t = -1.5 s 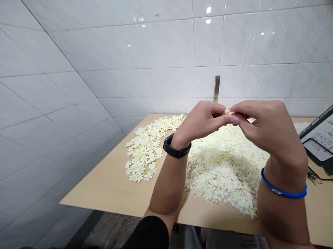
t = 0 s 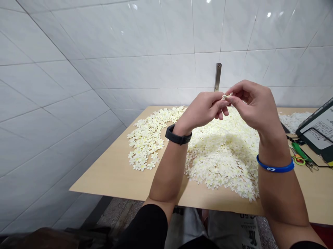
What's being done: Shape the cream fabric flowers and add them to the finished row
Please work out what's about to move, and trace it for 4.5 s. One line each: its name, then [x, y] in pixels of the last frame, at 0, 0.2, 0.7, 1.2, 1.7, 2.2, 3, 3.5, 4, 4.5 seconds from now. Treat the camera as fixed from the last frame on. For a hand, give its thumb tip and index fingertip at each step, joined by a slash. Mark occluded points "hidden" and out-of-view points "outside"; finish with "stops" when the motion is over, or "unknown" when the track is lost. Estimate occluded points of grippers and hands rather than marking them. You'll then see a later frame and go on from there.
cream fabric flower: [227, 96] [227, 100] [232, 101] [226, 104] [225, 99] [227, 99] [229, 103] [227, 103] [226, 104] [219, 107]
left hand: [238, 98]/[227, 113] [239, 98]/[224, 115] [240, 89]/[231, 113] [234, 107]/[227, 116] [241, 100]/[224, 116] [244, 100]/[229, 116] [242, 98]/[229, 116] [240, 101]/[231, 116] [235, 106]/[230, 118] [234, 108]/[224, 126]
right hand: [227, 96]/[225, 98] [227, 100]/[227, 105] [232, 98]/[231, 101] [230, 104]/[226, 104] [226, 101]/[230, 104] [230, 100]/[236, 104] [227, 99]/[236, 104] [226, 97]/[235, 103] [221, 95]/[231, 103] [220, 100]/[223, 111]

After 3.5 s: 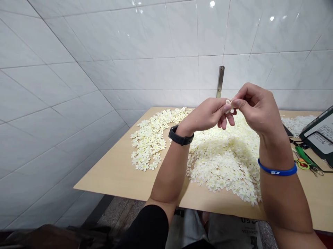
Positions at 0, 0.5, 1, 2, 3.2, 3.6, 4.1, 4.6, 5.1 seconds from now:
cream fabric flower: [230, 106] [229, 107] [222, 110] [229, 102] [222, 103] [228, 104] [228, 104] [220, 115] [224, 107]
left hand: [243, 104]/[234, 118] [238, 109]/[233, 121] [238, 112]/[227, 128] [233, 108]/[234, 114] [235, 108]/[221, 121] [240, 103]/[226, 119] [238, 98]/[227, 118] [238, 125]/[221, 130] [230, 105]/[229, 116]
right hand: [229, 100]/[238, 106] [224, 98]/[234, 106] [223, 103]/[226, 114] [232, 100]/[231, 100] [223, 106]/[225, 107] [224, 101]/[229, 106] [225, 100]/[231, 104] [220, 112]/[223, 116] [225, 104]/[226, 108]

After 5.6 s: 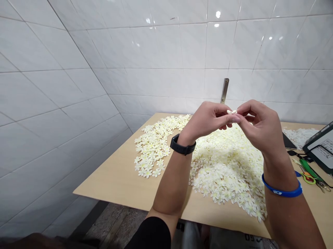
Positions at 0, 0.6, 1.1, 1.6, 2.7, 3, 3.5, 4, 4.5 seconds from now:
cream fabric flower: [232, 112] [236, 112] [238, 112] [242, 110] [235, 110] [234, 113] [237, 109] [236, 107] [242, 109]
left hand: [246, 117]/[231, 126] [248, 113]/[241, 123] [248, 117]/[242, 122] [246, 118]/[251, 116] [240, 122]/[240, 118] [240, 117]/[235, 122] [243, 111]/[240, 109] [245, 105]/[230, 116] [249, 106]/[228, 120]
right hand: [231, 116]/[238, 119] [237, 111]/[243, 115] [237, 109]/[244, 115] [240, 108]/[246, 113] [236, 110]/[241, 114] [236, 115]/[235, 119] [238, 108]/[242, 109] [236, 107]/[240, 114] [244, 105]/[247, 123]

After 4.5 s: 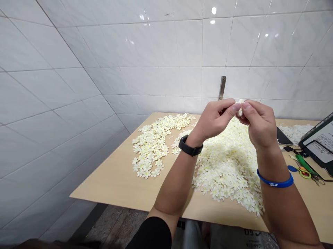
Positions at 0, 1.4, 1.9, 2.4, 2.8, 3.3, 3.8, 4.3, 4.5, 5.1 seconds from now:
cream fabric flower: [240, 107] [237, 108] [242, 109] [236, 144] [234, 149] stops
left hand: [247, 103]/[226, 118] [240, 97]/[233, 115] [242, 104]/[238, 119] [233, 143]/[236, 141] [232, 150]/[233, 150] [230, 150]/[231, 153] [227, 149]/[228, 149] [229, 150]/[231, 148] [229, 150]/[231, 148] [227, 154]/[227, 156]
right hand: [242, 103]/[246, 121] [235, 106]/[243, 118] [238, 106]/[244, 119] [238, 143]/[238, 152] [234, 151]/[234, 151] [232, 154]/[233, 154] [233, 152]/[235, 151] [235, 152]/[237, 150] stops

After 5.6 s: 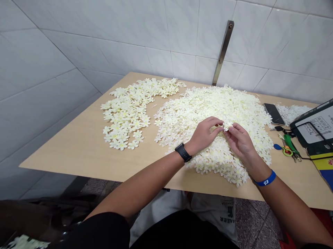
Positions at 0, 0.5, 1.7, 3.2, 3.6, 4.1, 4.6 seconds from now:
cream fabric flower: [227, 126] [238, 123] [227, 127] [229, 126] [228, 127] [237, 123] [236, 123]
left hand: [223, 127]/[224, 126] [219, 126]/[220, 126] [221, 127]/[216, 129] [220, 126]/[222, 127] [221, 125]/[217, 128] [216, 117]/[215, 118] [219, 123]/[213, 124]
right hand: [229, 127]/[231, 127] [241, 123]/[241, 123] [229, 128]/[231, 127] [233, 126]/[233, 126] [231, 127]/[232, 126] [240, 123]/[241, 124] [239, 123]/[240, 124]

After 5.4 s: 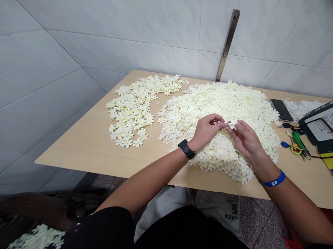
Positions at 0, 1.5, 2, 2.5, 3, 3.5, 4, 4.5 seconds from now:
left hand: [227, 123]/[224, 124] [227, 125]/[229, 128] [229, 126]/[229, 128] [226, 123]/[225, 126] [221, 116]/[223, 116] [219, 119]/[224, 120] [209, 142]/[205, 144] [223, 124]/[225, 125]
right hand: [236, 124]/[237, 124] [230, 129]/[232, 129] [232, 129]/[232, 129] [230, 127]/[230, 129] [231, 126]/[233, 127] [233, 124]/[235, 126] [232, 125]/[234, 127] [235, 123]/[237, 125]

